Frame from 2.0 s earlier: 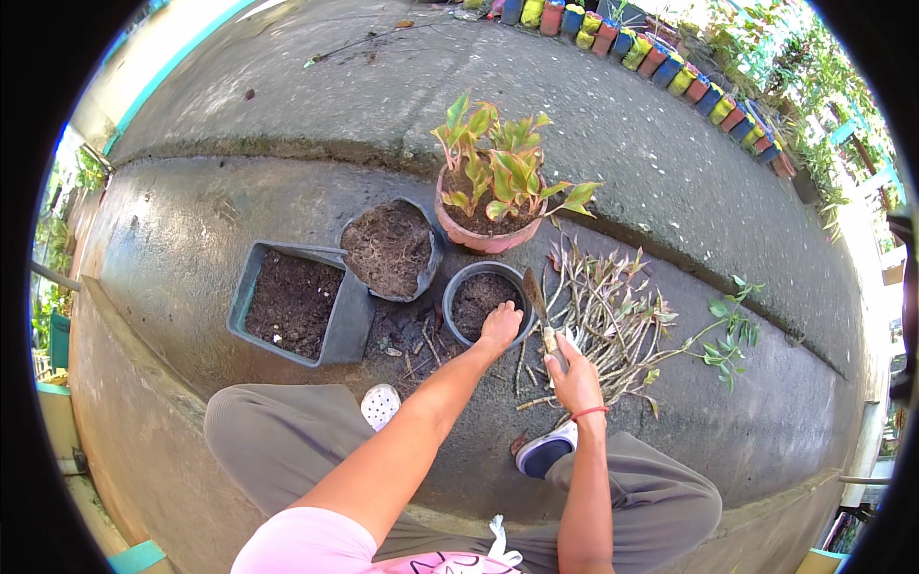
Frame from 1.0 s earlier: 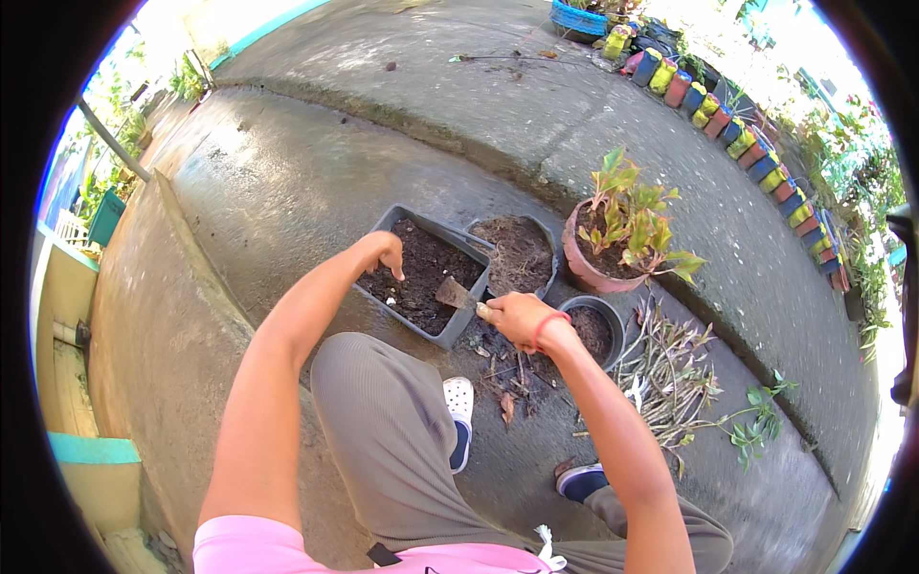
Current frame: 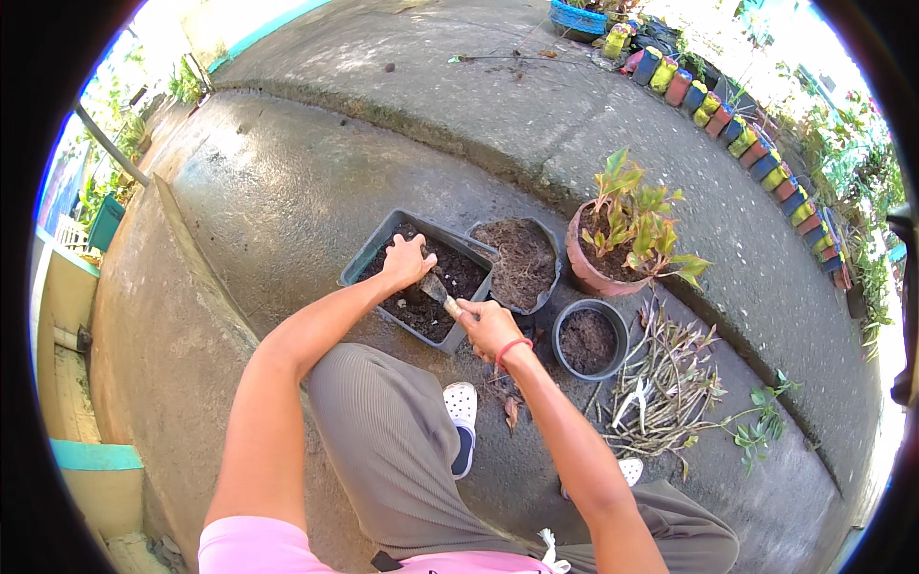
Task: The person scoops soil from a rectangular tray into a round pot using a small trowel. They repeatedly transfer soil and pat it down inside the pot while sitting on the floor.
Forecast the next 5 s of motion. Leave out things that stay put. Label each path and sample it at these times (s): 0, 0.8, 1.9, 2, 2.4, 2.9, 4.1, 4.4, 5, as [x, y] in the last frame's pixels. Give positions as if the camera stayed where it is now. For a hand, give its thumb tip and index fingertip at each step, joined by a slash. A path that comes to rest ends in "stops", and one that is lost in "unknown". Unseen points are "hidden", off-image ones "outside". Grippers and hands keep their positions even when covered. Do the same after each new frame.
small trowel with wooden handle: [447, 300] [618, 353] [637, 358] [633, 358] [635, 362] [635, 360] [623, 365] [624, 358] [639, 361]
left hand: [434, 259]/[419, 242] [597, 300]/[585, 280] [568, 329]/[562, 331] [567, 338]/[558, 335] [579, 357]/[577, 335] [583, 337]/[587, 331] [523, 318]/[524, 312] [551, 320]/[550, 310] [590, 311]/[578, 309]
right hand: [459, 313]/[458, 303] [629, 369]/[625, 360] [650, 389]/[647, 367] [646, 390]/[643, 369] [644, 392]/[643, 371] [645, 390]/[647, 371] [634, 391]/[635, 374] [636, 390]/[635, 369] [646, 389]/[649, 371]

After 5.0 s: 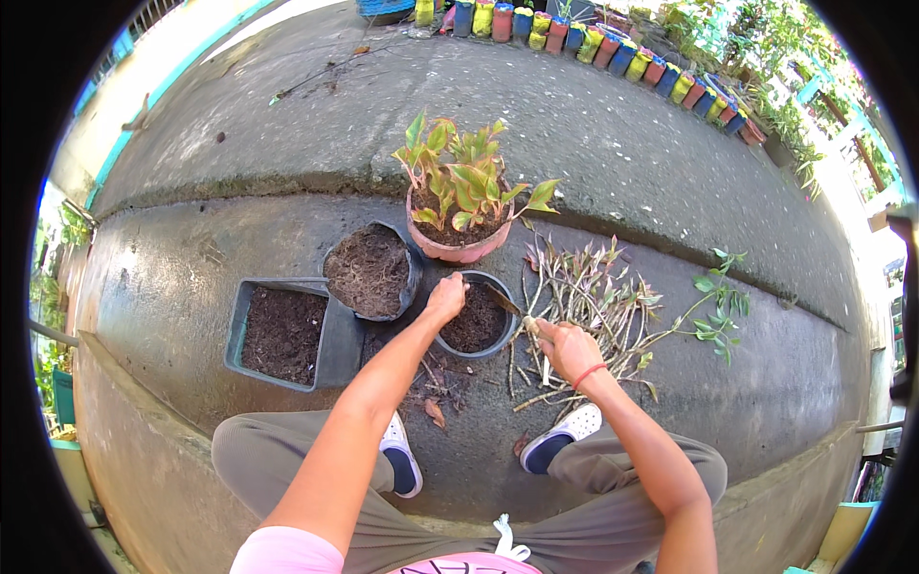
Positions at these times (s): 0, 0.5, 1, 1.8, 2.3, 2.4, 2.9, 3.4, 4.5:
small trowel with wooden handle: [523, 317] [523, 323] [524, 319] [490, 332] [494, 325] [486, 320] [326, 333] [312, 342] [473, 326]
left hand: [466, 284]/[457, 286] [480, 334]/[477, 301] [474, 301]/[471, 295] [450, 322]/[454, 298] [394, 281]/[394, 273] [360, 282]/[363, 275] [284, 329]/[287, 310] [310, 319]/[293, 311] [452, 264]/[436, 261]
right hand: [544, 342]/[540, 323] [544, 350]/[541, 333] [544, 345]/[544, 330] [512, 357]/[501, 339] [514, 344]/[510, 332] [504, 342]/[507, 324] [336, 337]/[348, 331] [317, 341]/[336, 350] [496, 349]/[496, 336]

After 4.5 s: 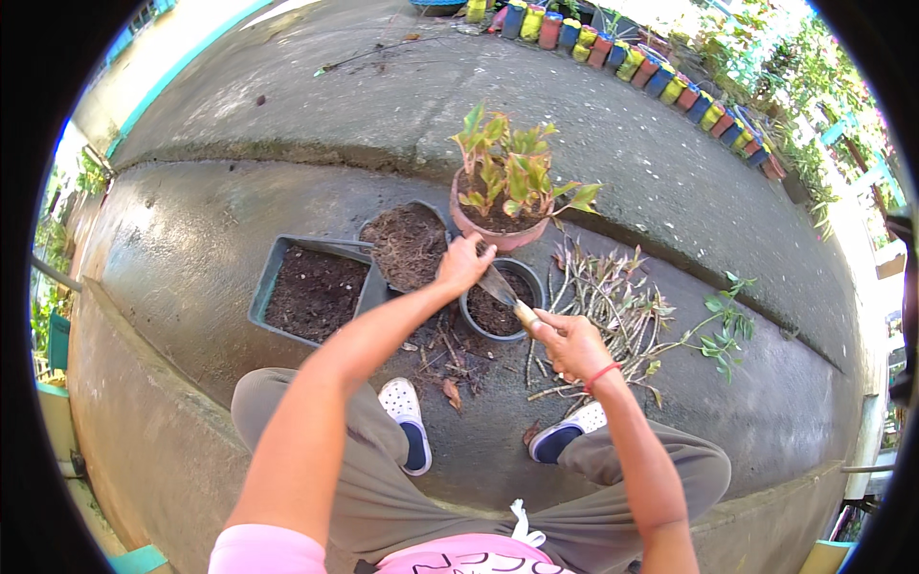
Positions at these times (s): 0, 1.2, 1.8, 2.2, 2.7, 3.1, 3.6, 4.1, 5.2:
small trowel with wooden handle: [515, 304] hidden [551, 312] [549, 314] [552, 308] [553, 309] [553, 307] [553, 307] [544, 311]
left hand: [493, 249]/[477, 244] [493, 299]/[485, 297] [494, 293]/[489, 289] [502, 322]/[498, 305] [500, 287]/[491, 291] [511, 320]/[508, 310] [487, 296]/[491, 285] [493, 288]/[493, 281] [481, 304]/[470, 301]

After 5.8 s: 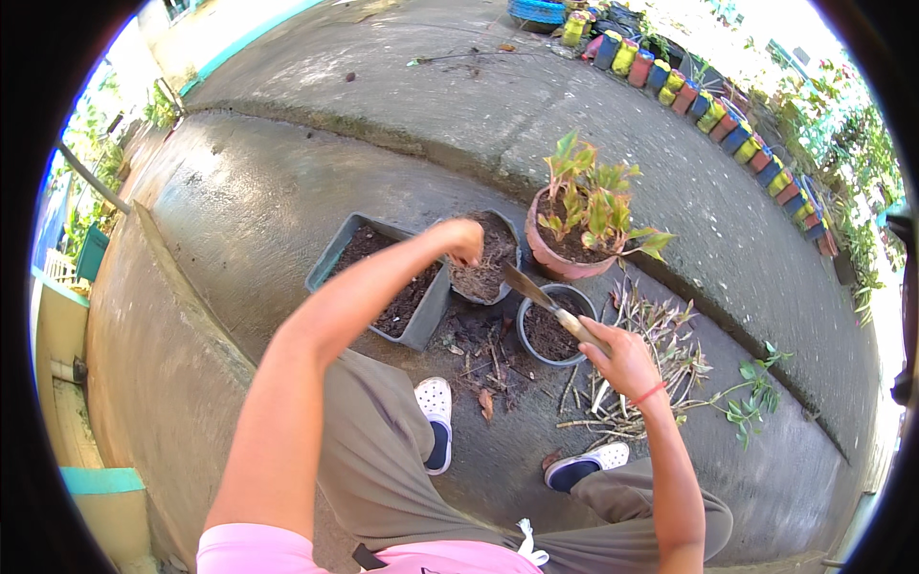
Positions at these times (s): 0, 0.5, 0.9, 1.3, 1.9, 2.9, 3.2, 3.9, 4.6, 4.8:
small trowel with wooden handle: [556, 310] [384, 235] [397, 281] [386, 246] [422, 270] [393, 306] [421, 261] [428, 271] [434, 271] [425, 282]
left hand: [464, 262]/[463, 260] [352, 237]/[355, 234] [353, 252]/[357, 250] [352, 247]/[352, 245] [348, 266]/[363, 258] [371, 268]/[371, 263] [387, 284]/[394, 270] [376, 251]/[379, 249] [395, 278]/[386, 259] [403, 272]/[389, 259]
right hand: [587, 347]/[586, 318] [410, 248]/[395, 238] [426, 290]/[403, 280] [407, 258]/[401, 253] [440, 285]/[447, 283] [409, 319]/[410, 307] [438, 281]/[443, 265] [447, 291]/[449, 274] [442, 284]/[452, 290] [431, 280]/[452, 285]

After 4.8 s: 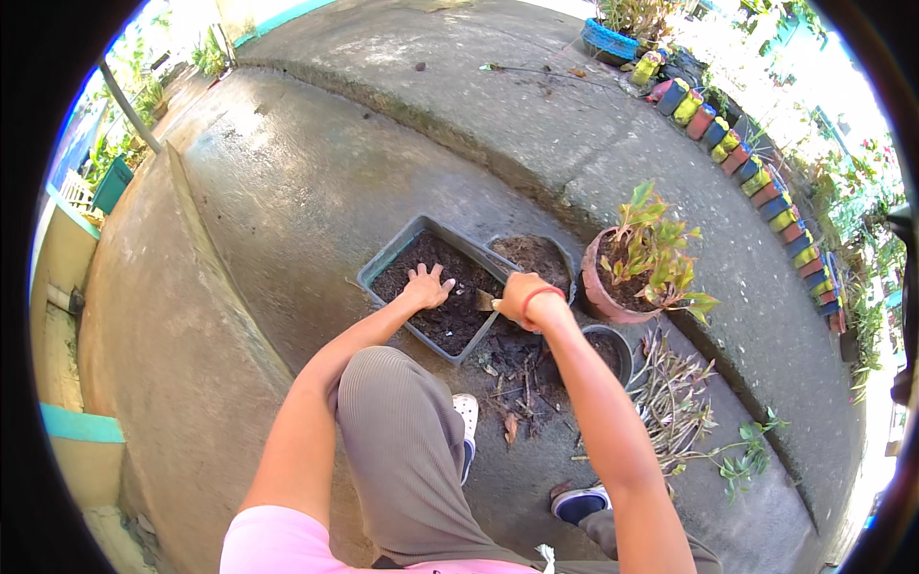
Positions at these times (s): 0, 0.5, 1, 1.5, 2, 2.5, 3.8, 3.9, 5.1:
small trowel with wooden handle: [492, 304] [476, 309] [527, 313] [651, 395] stops
left hand: [454, 283]/[438, 266] [463, 275]/[443, 262] [501, 256]/[485, 238] [622, 337]/[604, 321] [594, 345]/[582, 344] [598, 358]/[593, 342] [588, 393]/[600, 389] [590, 390]/[599, 387] [594, 374]/[606, 366]
right hand: [499, 303]/[519, 313] [490, 319]/[486, 319] [553, 338]/[542, 327] [667, 421]/[664, 413] [664, 422]/[663, 403] [661, 419]/[662, 400] [663, 419]/[665, 400] [664, 418]/[666, 400] [658, 417]/[660, 409]

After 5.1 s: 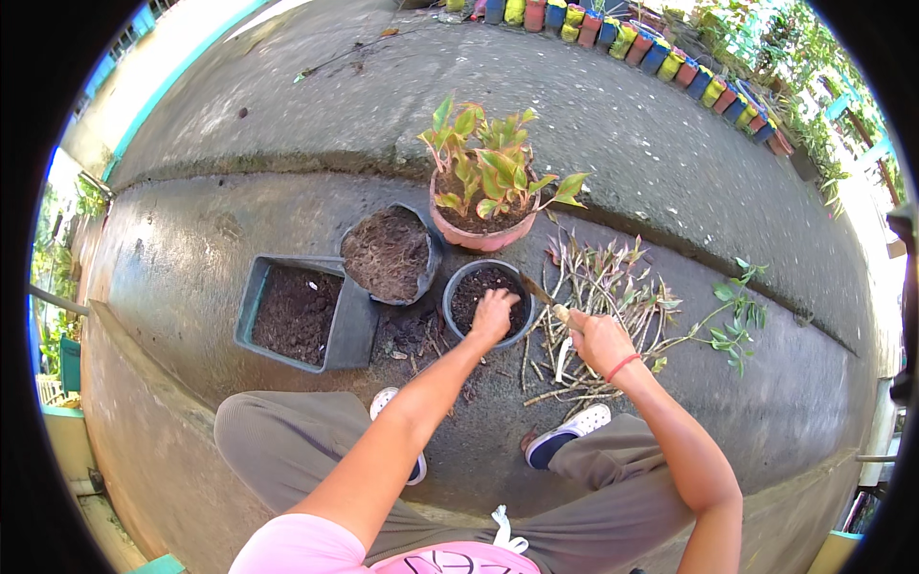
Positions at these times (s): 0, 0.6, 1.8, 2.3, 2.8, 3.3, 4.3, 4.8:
small trowel with wooden handle: [553, 306] [539, 314] [550, 308] [508, 324] [497, 316] [331, 290] [312, 313] [318, 336]
left hand: [505, 311]/[514, 297] [465, 290]/[463, 288] [492, 290]/[491, 281] [435, 311]/[424, 301] [408, 269]/[407, 270] [297, 295]/[304, 289] [299, 291]/[300, 289] [317, 290]/[301, 292]
right hand: [573, 335]/[574, 324] [564, 339]/[561, 322] [576, 333]/[565, 314] [533, 349]/[524, 328] [516, 335]/[522, 314] [344, 306]/[356, 302] [331, 324]/[337, 315] [323, 332]/[342, 350]

